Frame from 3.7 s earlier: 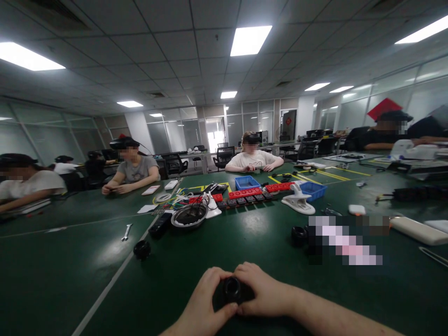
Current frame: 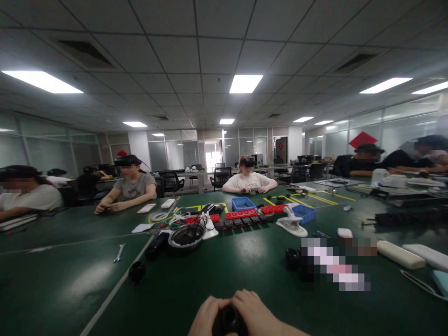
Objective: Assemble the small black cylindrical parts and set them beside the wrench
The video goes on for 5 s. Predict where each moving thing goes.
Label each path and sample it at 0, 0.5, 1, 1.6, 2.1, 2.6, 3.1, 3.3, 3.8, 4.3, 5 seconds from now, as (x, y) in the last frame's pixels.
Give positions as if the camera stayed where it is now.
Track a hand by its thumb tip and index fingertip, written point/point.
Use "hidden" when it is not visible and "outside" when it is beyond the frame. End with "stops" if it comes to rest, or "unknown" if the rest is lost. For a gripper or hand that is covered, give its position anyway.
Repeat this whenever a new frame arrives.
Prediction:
black cylindrical assembly: (230, 323) (230, 321) (231, 321) (230, 318) (229, 317) (227, 315) (227, 311) (229, 315) (230, 318) (230, 319) (232, 324)
right hand: outside/(232, 313) outside/(238, 322) outside/(236, 325) outside/(230, 313) outside/(239, 322) outside/(232, 317) outside/(232, 311) outside/(231, 315) outside/(237, 322) outside/(233, 322) outside/(231, 316)

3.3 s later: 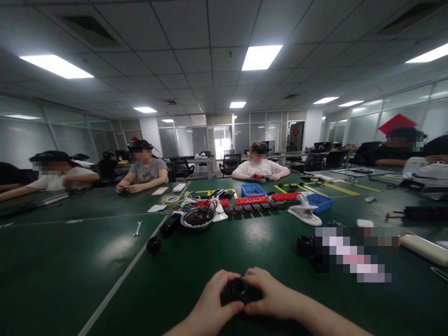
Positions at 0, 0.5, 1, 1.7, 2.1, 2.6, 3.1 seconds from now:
right hand: (246, 316)/(241, 291) (241, 316)/(246, 298) (245, 321)/(242, 297) (246, 331)/(240, 293) (242, 324)/(246, 297) (254, 322)/(244, 297) (240, 320)/(239, 288)

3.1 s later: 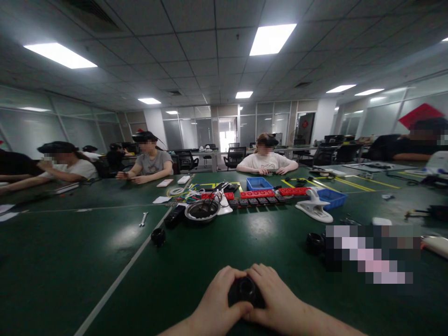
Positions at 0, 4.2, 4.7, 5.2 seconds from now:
black cylindrical assembly: (246, 290) (244, 288) (242, 282) (241, 284)
right hand: (245, 318)/(244, 285) (244, 286)/(248, 287) (251, 303)/(236, 268) (242, 303)/(247, 287)

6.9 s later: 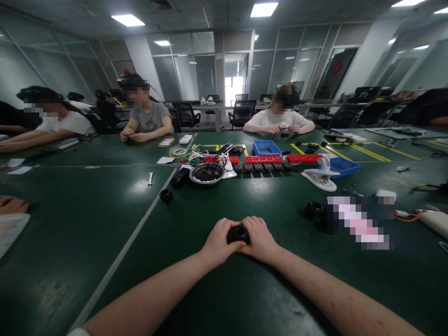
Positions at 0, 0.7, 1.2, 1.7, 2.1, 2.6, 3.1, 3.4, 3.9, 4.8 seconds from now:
black cylindrical assembly: (239, 234) (240, 233) (240, 237) (237, 234) (239, 233) (242, 222) (239, 215) stops
left hand: (243, 244)/(241, 226) (243, 244)/(242, 225) (243, 248)/(244, 229) (241, 243)/(242, 224) (243, 242)/(241, 224) (245, 232)/(244, 218) (242, 219)/(241, 202) stops
right hand: (235, 248)/(239, 230) (238, 247)/(241, 230) (243, 252)/(237, 233) (240, 247)/(238, 231) (237, 245)/(244, 232) (242, 235)/(243, 223) (240, 224)/(239, 212) (243, 223)/(242, 215) (238, 225)/(240, 210) (242, 221)/(241, 211)

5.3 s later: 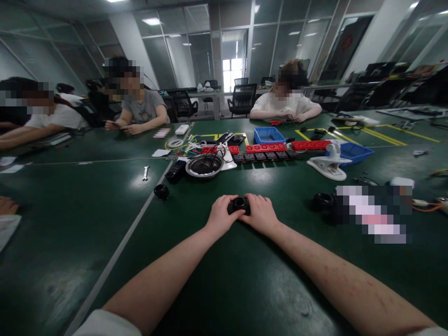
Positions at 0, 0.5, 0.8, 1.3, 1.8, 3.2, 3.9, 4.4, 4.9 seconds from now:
right hand: (238, 213)/(244, 201) (241, 215)/(246, 209) (239, 217)/(241, 201) (241, 215)/(247, 207) (244, 219)/(242, 209) (242, 219)/(244, 208) (242, 218)/(247, 210) (244, 220)/(243, 210) (241, 218)/(241, 205)

